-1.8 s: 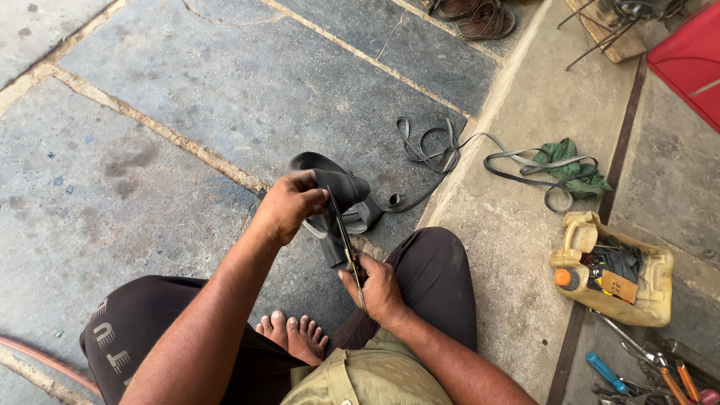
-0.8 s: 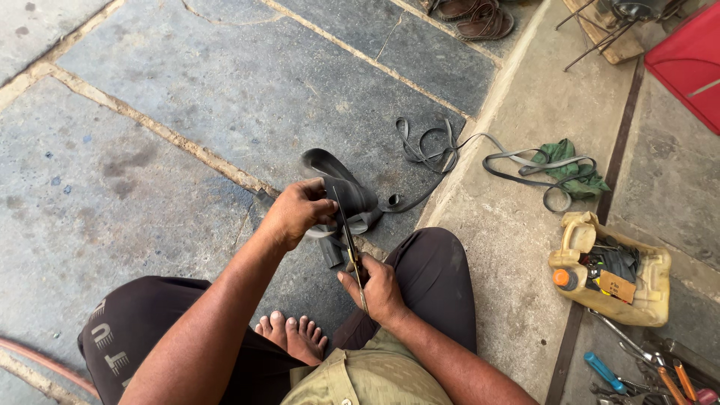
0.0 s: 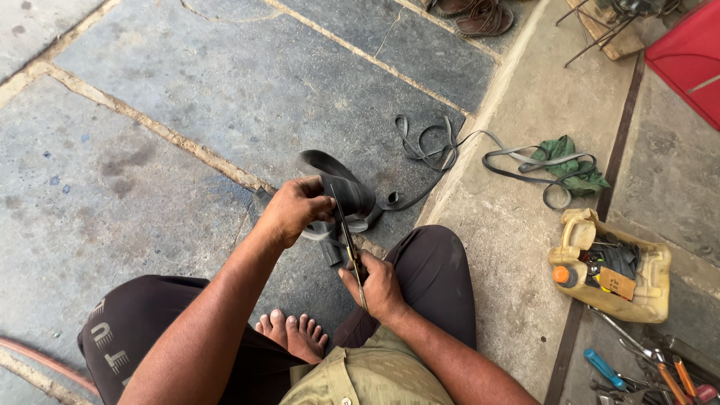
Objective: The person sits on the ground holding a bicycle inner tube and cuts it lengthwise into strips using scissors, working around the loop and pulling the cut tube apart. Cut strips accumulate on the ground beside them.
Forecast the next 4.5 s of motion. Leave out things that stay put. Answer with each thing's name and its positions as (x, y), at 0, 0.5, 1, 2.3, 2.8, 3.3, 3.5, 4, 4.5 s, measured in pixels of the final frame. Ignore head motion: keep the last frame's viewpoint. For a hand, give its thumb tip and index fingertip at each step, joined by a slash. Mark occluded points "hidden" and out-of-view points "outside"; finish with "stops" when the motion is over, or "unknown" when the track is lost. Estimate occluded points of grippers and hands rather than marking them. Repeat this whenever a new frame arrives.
left hand: (333, 201)/(339, 195) (332, 201)/(337, 196) (325, 193)/(333, 187) (328, 195)/(336, 185) (333, 201)/(342, 186) (329, 196)/(335, 173) stops

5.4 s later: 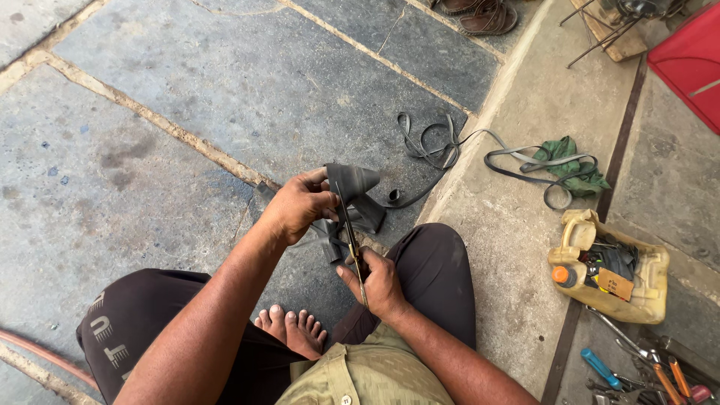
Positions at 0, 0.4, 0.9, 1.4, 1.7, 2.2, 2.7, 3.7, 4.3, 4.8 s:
black rubber inner tube: (352, 188) (348, 182) (353, 186) (351, 185) (351, 185) (356, 190) (348, 184) (343, 182) (346, 184) (343, 174)
brass-handled scissors: (352, 245) (353, 244) (354, 245) (351, 244) (353, 243) (356, 244) (352, 245) (352, 249) (352, 246) (351, 230)
left hand: (337, 199)/(346, 175) (333, 195)/(342, 173) (340, 199)/(349, 175) (335, 194)/(345, 175) (337, 197)/(345, 174) (340, 202)/(349, 177) (331, 186)/(336, 167) (328, 188)/(336, 168) (334, 197)/(342, 177) (334, 178)/(344, 162)
right hand: (339, 269)/(350, 264) (343, 266)/(352, 265) (341, 266)/(353, 265) (339, 269)/(350, 266) (341, 266)/(352, 265) (341, 268)/(354, 263) (340, 267)/(352, 266) (342, 267)/(351, 265) (342, 267)/(352, 264) (343, 252)/(352, 242)

